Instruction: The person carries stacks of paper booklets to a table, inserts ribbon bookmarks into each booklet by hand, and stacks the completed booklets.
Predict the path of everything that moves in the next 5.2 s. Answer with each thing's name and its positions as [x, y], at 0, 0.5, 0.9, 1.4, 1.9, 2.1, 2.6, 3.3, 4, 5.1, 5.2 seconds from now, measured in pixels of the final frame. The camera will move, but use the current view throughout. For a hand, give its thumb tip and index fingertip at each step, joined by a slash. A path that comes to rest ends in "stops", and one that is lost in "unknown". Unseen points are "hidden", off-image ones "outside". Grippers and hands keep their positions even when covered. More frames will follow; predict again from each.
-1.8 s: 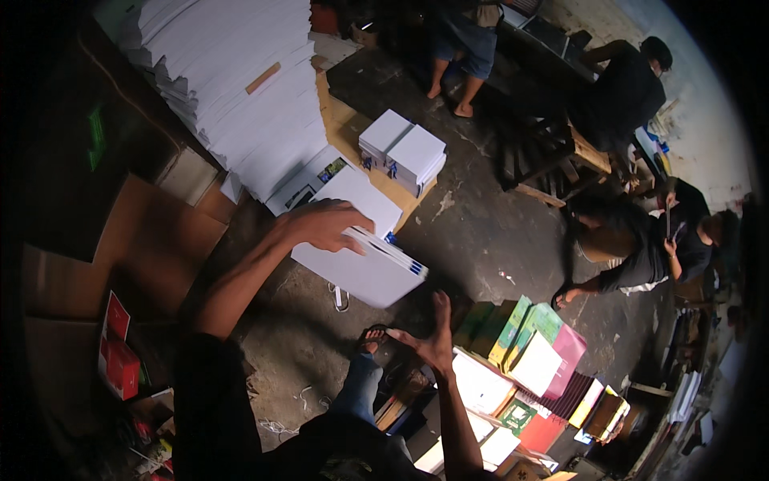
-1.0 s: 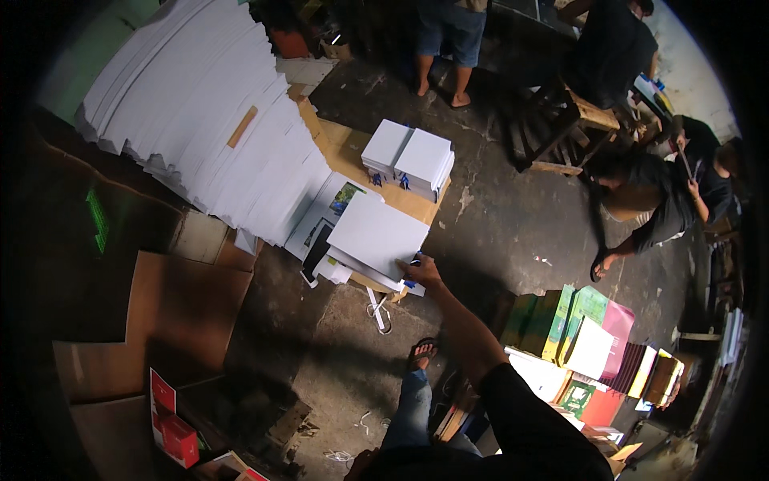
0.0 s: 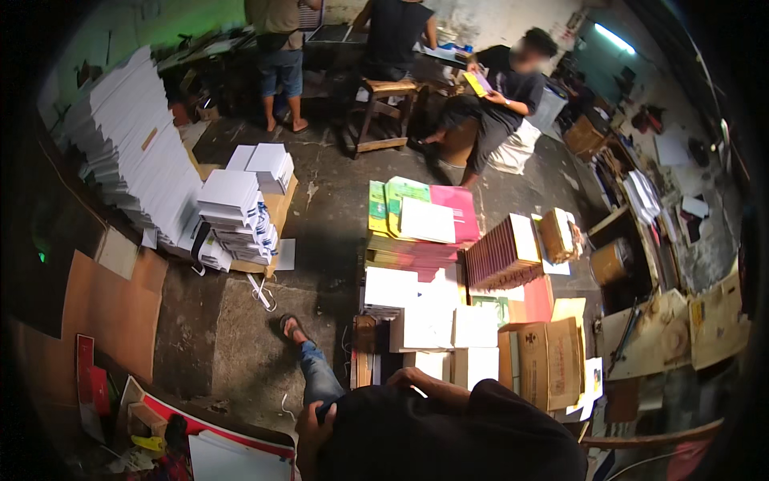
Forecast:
left hand: [332, 403]/[321, 400] outside outside outside outside outside outside outside outside outside outside
right hand: [395, 384]/[389, 383] [387, 405]/[396, 403] [367, 415]/[371, 407] outside outside outside outside outside outside outside outside

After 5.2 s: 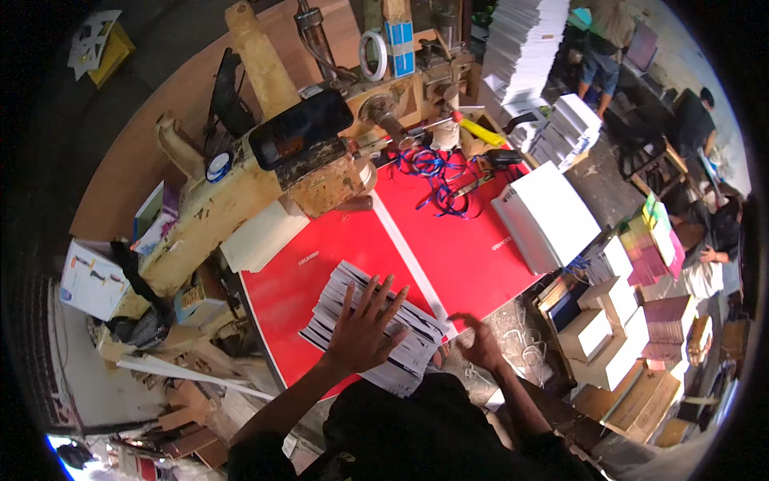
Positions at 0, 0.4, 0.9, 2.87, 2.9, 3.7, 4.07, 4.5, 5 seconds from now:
thick stack of white booklets: [375, 329] [374, 334] [365, 332] [371, 344] stops
white booklet: hidden hidden hidden [437, 246] [443, 244] [449, 257] [449, 257] hidden hidden
white booklet: hidden hidden hidden hidden hidden hidden [386, 305] [447, 261] [449, 250]
left hand: [407, 327]/[403, 286] [379, 303]/[378, 269] [379, 318]/[368, 277] [375, 346]/[365, 310] [376, 346]/[366, 309] [378, 343]/[369, 305] stops
right hand: [448, 343]/[453, 311] [398, 331]/[420, 286] [405, 310]/[415, 282] [473, 275]/[464, 254] [477, 277]/[468, 254] [474, 296]/[501, 276] [410, 320]/[409, 296] [455, 281]/[464, 245] [432, 288]/[427, 266]

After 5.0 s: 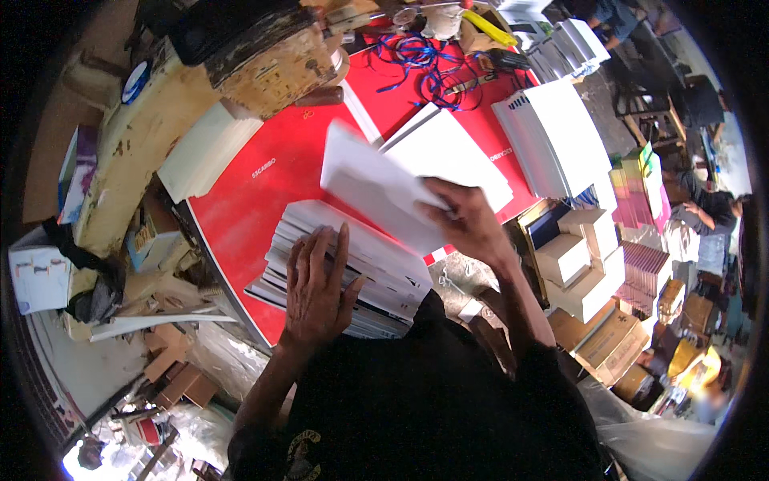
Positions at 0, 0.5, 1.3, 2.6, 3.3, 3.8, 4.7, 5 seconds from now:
thick stack of white booklets: [342, 272] [340, 267] [334, 274] [332, 279] stops
white booklet: [382, 188] [445, 166] [445, 166] [445, 166] hidden hidden hidden hidden
white booklet: hidden hidden [360, 232] [454, 153] [437, 168] hidden hidden hidden
white booklet: hidden hidden hidden hidden [351, 219] [422, 177] [413, 172] [413, 172]
white booklet: hidden hidden hidden hidden hidden hidden [362, 232] [366, 212]
left hand: [359, 275]/[344, 228] [357, 274]/[341, 226] [359, 273]/[346, 227] [338, 289]/[323, 248] unknown
right hand: [425, 206]/[419, 177] [416, 228]/[415, 194] [388, 260]/[385, 227] [525, 146]/[522, 132] [381, 261]/[385, 210] [478, 171]/[478, 154] [435, 219]/[434, 186] [421, 226]/[417, 194]

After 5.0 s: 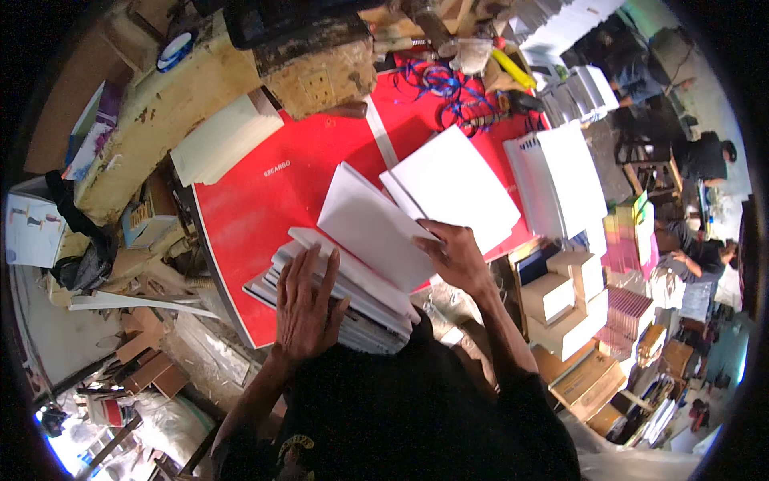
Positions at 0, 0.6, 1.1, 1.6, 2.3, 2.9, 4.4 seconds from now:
white booklet: [375, 228] [366, 228] [485, 155] [455, 199] [455, 199] hidden hidden
white booklet: hidden hidden hidden [352, 261] [494, 164] [489, 172] hidden
left hand: [346, 298]/[333, 253] [345, 296]/[333, 253] [343, 291]/[332, 248] [343, 293]/[333, 249] [340, 326]/[340, 290] [335, 323]/[331, 286] [337, 325]/[326, 285]
right hand: [424, 250]/[425, 218] [411, 243]/[419, 211] [499, 235]/[503, 199] [375, 313]/[375, 254] [514, 246]/[527, 201] [553, 199]/[555, 177] [506, 220]/[493, 196]

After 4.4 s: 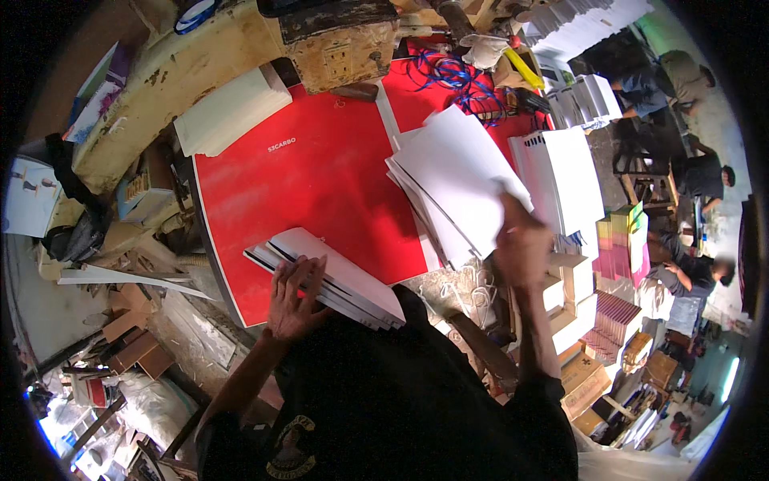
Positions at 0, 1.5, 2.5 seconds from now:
white booklet: hidden [339, 242] [424, 193]
left hand: [334, 305]/[326, 263] [337, 299]/[322, 262] [319, 297]/[320, 282]
right hand: [512, 210]/[501, 186] [371, 273]/[368, 240] [484, 212]/[481, 176]

